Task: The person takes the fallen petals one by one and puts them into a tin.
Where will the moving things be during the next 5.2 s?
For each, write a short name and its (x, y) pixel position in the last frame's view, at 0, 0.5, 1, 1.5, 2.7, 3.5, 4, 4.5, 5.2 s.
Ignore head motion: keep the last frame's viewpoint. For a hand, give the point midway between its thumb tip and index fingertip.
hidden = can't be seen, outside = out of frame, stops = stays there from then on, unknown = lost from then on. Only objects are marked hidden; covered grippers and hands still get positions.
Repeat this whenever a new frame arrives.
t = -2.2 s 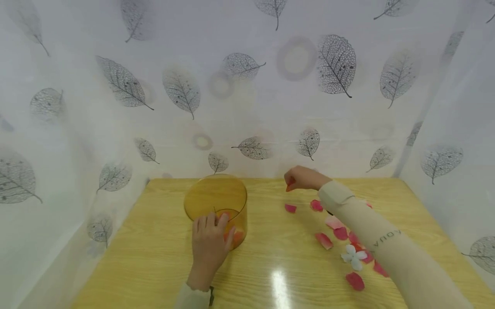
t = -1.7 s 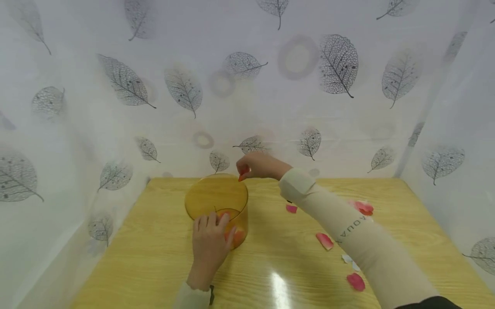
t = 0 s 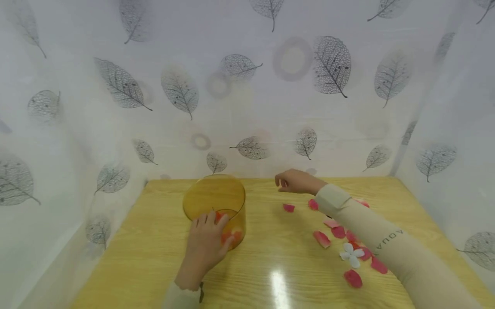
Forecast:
small deep pink petal: (288, 208) (288, 208) (287, 206) (286, 206) (226, 193) hidden hidden hidden hidden
right hand: (277, 191) (297, 200) (287, 207) (289, 209) (225, 192) (292, 189) (313, 201) (313, 203) (311, 196)

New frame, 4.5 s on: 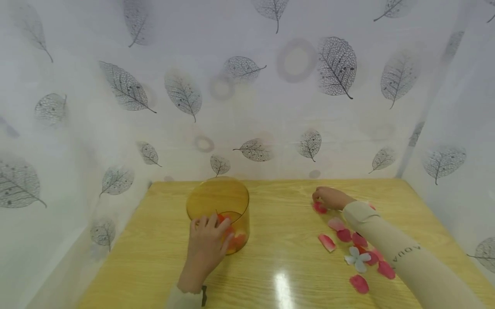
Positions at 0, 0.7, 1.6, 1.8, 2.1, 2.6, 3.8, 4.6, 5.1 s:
rounded pink petal: (319, 207) (318, 202) (243, 182) (229, 190) (224, 201) hidden hidden hidden hidden
right hand: (318, 206) (316, 199) (242, 182) (227, 189) (224, 199) (228, 200) (330, 222) (333, 224) (338, 219)

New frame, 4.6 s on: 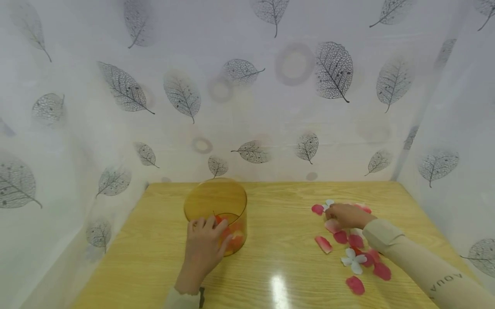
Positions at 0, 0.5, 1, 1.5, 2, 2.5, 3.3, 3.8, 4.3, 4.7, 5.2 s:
pale pink petal: (333, 226) (332, 224) (328, 221) (325, 204) (291, 177) (235, 187) (231, 227) stops
right hand: (329, 226) (334, 221) (334, 221) (328, 206) (293, 182) (239, 189) (227, 202) (280, 194) (332, 205) (341, 213) (339, 217)

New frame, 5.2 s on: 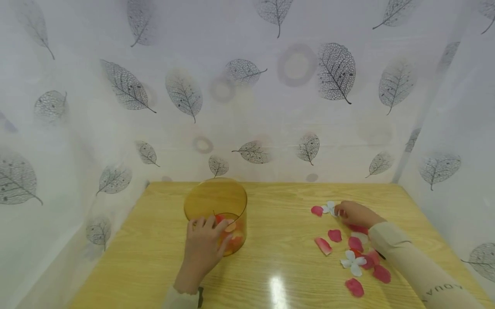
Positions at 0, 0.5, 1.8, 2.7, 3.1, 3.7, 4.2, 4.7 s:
white four-lobed flower: (330, 208) (332, 209) (329, 204) (275, 168) (233, 180) (233, 235) stops
right hand: (339, 219) (336, 211) (332, 206) (273, 173) (236, 183) (233, 193) (278, 195) (335, 202)

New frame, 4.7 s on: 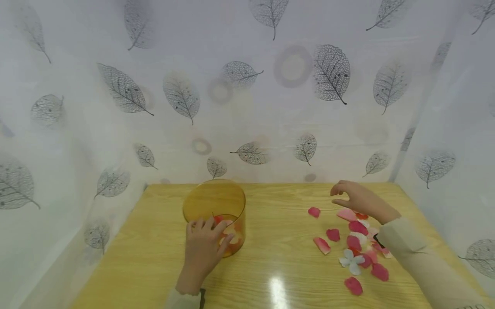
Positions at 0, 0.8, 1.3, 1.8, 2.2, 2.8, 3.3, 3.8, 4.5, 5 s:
light pink petal: (346, 215) (346, 215) (345, 214) (344, 215) (345, 215) (337, 212) (338, 205) (310, 176) (239, 184) (233, 231)
right hand: (332, 202) (358, 210) (352, 223) (352, 227) (345, 217) (335, 214) (336, 206) (310, 179) (236, 188) (229, 195)

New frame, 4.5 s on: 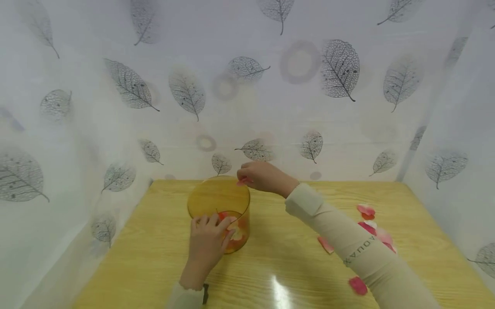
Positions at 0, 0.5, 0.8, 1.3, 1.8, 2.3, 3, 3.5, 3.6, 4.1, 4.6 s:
light pink petal: (244, 181) (237, 228) stops
deep pink petal: (319, 210) (319, 210) (319, 210) (319, 210) (319, 210) (319, 209) (323, 211) (313, 197) (307, 192) (263, 177) (239, 184)
right hand: (241, 185) (234, 193) (253, 188) (291, 191) (325, 200) (319, 211) (324, 214) (313, 200) (307, 195) (263, 178) (238, 185)

